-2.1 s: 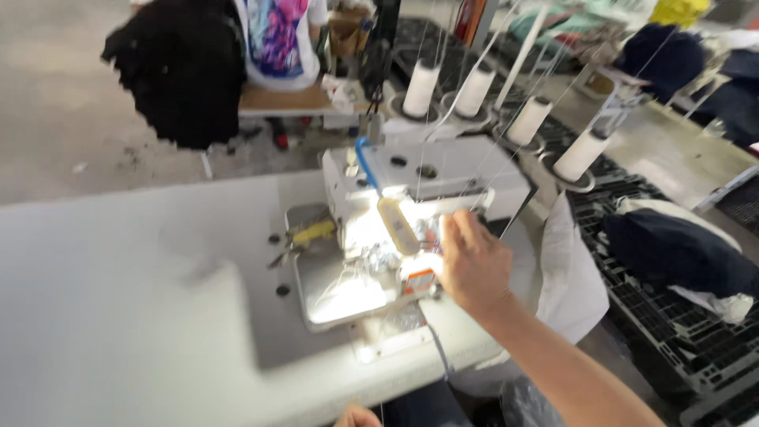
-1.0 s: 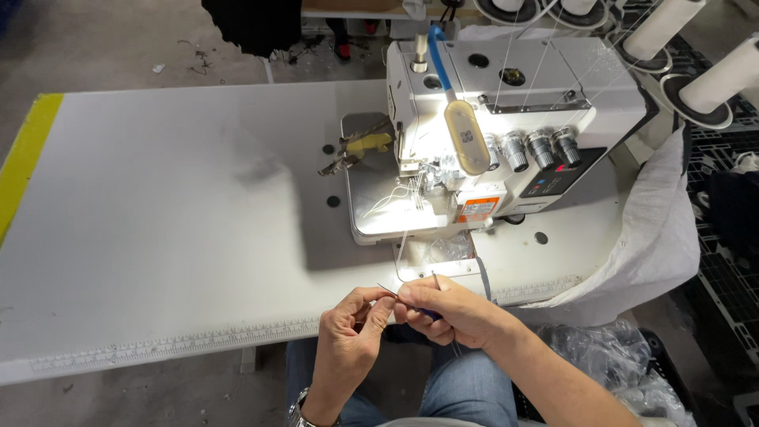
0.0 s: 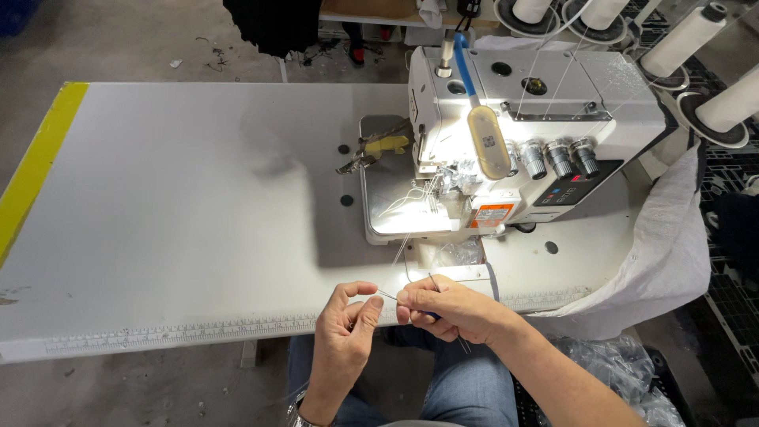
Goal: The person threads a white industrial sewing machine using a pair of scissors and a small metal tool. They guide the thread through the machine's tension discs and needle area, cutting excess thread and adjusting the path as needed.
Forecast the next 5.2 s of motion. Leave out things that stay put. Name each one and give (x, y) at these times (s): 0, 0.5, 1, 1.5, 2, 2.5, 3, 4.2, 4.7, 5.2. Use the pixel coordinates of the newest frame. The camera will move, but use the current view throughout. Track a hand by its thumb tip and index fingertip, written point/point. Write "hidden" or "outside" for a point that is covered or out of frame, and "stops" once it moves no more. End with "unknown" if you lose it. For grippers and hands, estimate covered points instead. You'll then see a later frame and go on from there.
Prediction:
blue thread snips: (432, 316) (431, 301) (491, 266) (544, 235) (670, 239) hidden hidden hidden (666, 244) (480, 214)
metal tweezers: (464, 344) (455, 335) (489, 312) (518, 293) (609, 285) (615, 239) (600, 224) (605, 221) (578, 259) (458, 286)
white sewing thread: (401, 259) (401, 254) (410, 197) (410, 197) (391, 174) hidden hidden (439, 205) (438, 248) (447, 267)
left hand: (378, 301)/(377, 297) (378, 291)/(380, 298) (163, 325)/(121, 354) (257, 206)/(254, 184) (348, 167)/(355, 166) (433, 199)/(415, 188) (417, 208)/(415, 204) (411, 248)/(434, 264) (421, 315)/(441, 316) (439, 323)/(455, 323)
right hand: (397, 299)/(408, 320) (388, 285)/(406, 309) (454, 275)/(447, 282) (527, 232)/(519, 227) (639, 223)/(632, 232) (609, 161)/(592, 184) (583, 163)/(587, 172) (591, 180)/(603, 171) (619, 216)/(627, 234) (441, 213)/(441, 226)

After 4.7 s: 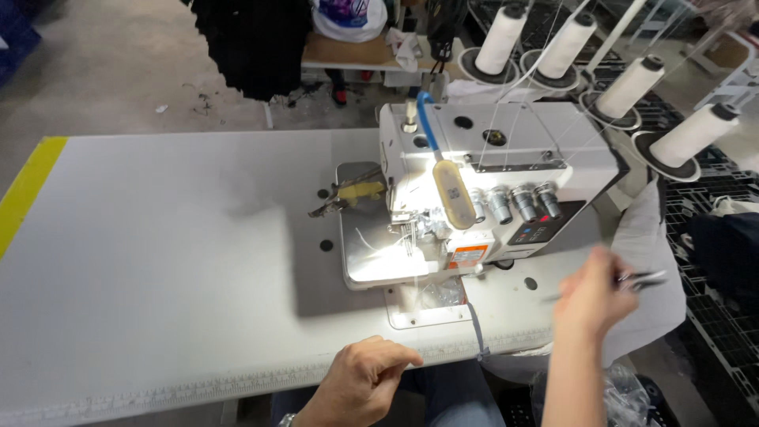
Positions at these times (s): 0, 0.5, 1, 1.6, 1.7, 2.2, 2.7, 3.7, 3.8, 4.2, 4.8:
blue thread snips: (634, 280) (454, 261) (457, 260) (478, 282) (480, 284) (481, 298) (485, 329) (471, 232) (466, 222) (421, 243) (468, 312)
metal tweezers: (555, 298) (438, 334) (438, 333) (454, 376) (454, 378) (460, 379) hidden hidden hidden hidden (469, 382)
yellow lamp with blue gooseneck: (454, 195) (454, 195) (454, 195) (454, 195) (454, 195) (454, 195) (454, 195) (453, 183) (448, 170) (409, 187) (407, 183)
white sewing thread: (416, 297) (425, 316) (421, 315) (421, 258) (420, 260) (424, 265) (421, 264) (410, 258) (409, 258) (416, 263) (426, 270)
left hand: (402, 367)/(422, 367) (421, 375)/(436, 375) (406, 381)/(426, 379) (289, 274)/(289, 251) (368, 281)/(376, 271) (331, 237)/(336, 229) (427, 317)/(439, 323) (427, 284)/(422, 295) (428, 284)/(420, 296) (415, 293)/(402, 310) (435, 300)/(438, 307)
right hand: (588, 254)/(598, 271) (417, 261)/(418, 274) (419, 262)/(417, 270) (444, 293)/(430, 285) (444, 295)/(431, 288) (445, 306)/(433, 302) (451, 330)/(447, 341) (442, 213)/(470, 186) (435, 202)/(464, 176) (407, 218)/(424, 196) (474, 288)/(446, 293)

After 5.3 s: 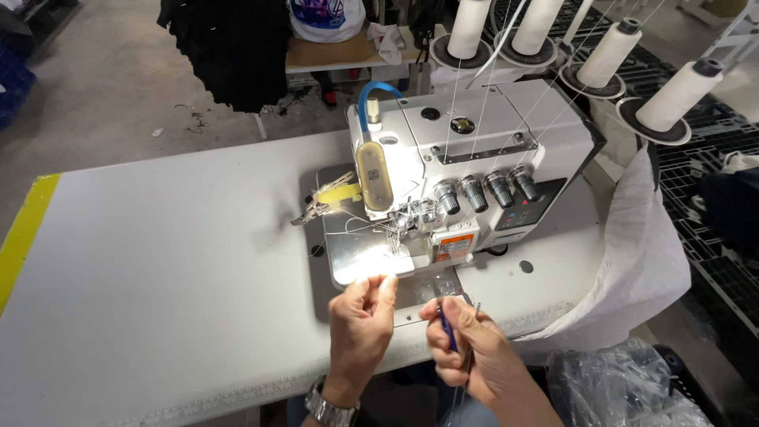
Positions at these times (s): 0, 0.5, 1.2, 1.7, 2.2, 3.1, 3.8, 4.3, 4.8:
blue thread snips: (447, 326) (405, 321) (439, 280) (459, 274) (449, 283) (525, 295) hidden hidden (515, 310)
metal tweezers: (458, 397) (420, 418) (423, 365) (443, 337) (446, 342) hidden (561, 251) (553, 255) (470, 358)
white sewing thread: (393, 259) (388, 262) (399, 255) (372, 236) (345, 223) (399, 259) (390, 237) (389, 237) (400, 258)
left hand: (395, 283)/(396, 295) (379, 281)/(379, 291) (364, 251)/(354, 255) (349, 238)/(350, 241) (285, 228)/(294, 233) (414, 294)/(414, 305) (385, 253)/(390, 240) (382, 255)/(383, 252) (417, 292)/(421, 294)
right hand: (448, 302)/(428, 314) (408, 296)/(388, 322) (406, 280)/(397, 281) (431, 269)/(422, 263) (427, 276)/(415, 271) (501, 283)/(492, 294) (540, 186)/(541, 193) (543, 182)/(541, 199) (480, 289)/(463, 269)

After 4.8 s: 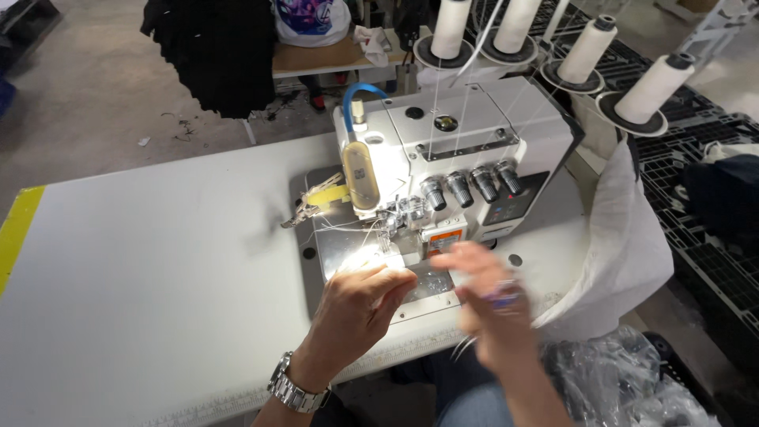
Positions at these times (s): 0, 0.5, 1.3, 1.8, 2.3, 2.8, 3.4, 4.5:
blue thread snips: (504, 297) (456, 255) (389, 291) (399, 344) (279, 293) (278, 307) stops
metal tweezers: (463, 346) (432, 360) (390, 378) (409, 408) (425, 376) (440, 345) (429, 282) (412, 278)
white sewing thread: (391, 251) (383, 242) (384, 246) (382, 243) (377, 243) (372, 231) (374, 234) (364, 231)
left hand: (408, 284)/(413, 286) (374, 254)/(363, 279) (375, 258)/(376, 256) (371, 257)/(375, 253) (369, 254)/(373, 253) (361, 244)/(367, 247) stops
right hand: (470, 279)/(453, 261) (431, 252)/(430, 255) (390, 267)/(379, 289) (384, 307)/(381, 320) (304, 313)/(300, 298) (460, 286)/(423, 331) (404, 277)/(411, 267) (385, 274)/(389, 257)

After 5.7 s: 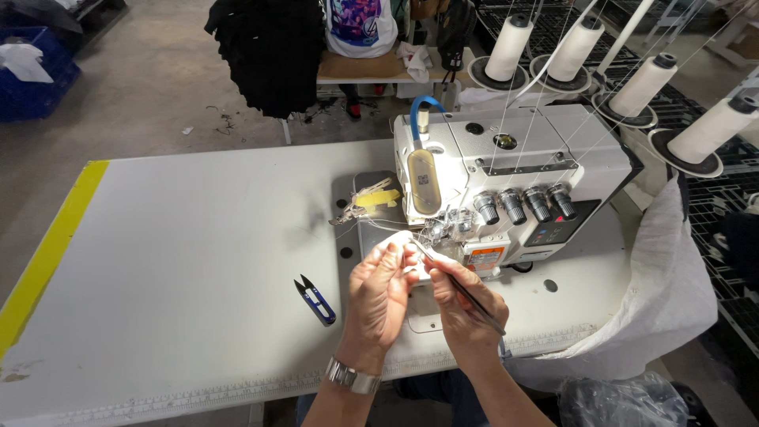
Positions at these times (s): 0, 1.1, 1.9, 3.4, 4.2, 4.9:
metal tweezers: (460, 288) (467, 302) (451, 305) (471, 270) (460, 272) (454, 268)
white sewing thread: (414, 235) (411, 246) (407, 242) (429, 243) (424, 242) (421, 241)
left hand: (395, 247)/(404, 238) (404, 257)/(409, 259) (401, 254)/(401, 250) (412, 233)/(397, 180) (416, 232)/(407, 190) (416, 232)/(406, 185)
right hand: (435, 277)/(436, 263) (438, 292)/(441, 273) (419, 292)/(422, 273) (439, 256)/(445, 251) (442, 257)/(436, 257) (440, 253)/(431, 251)

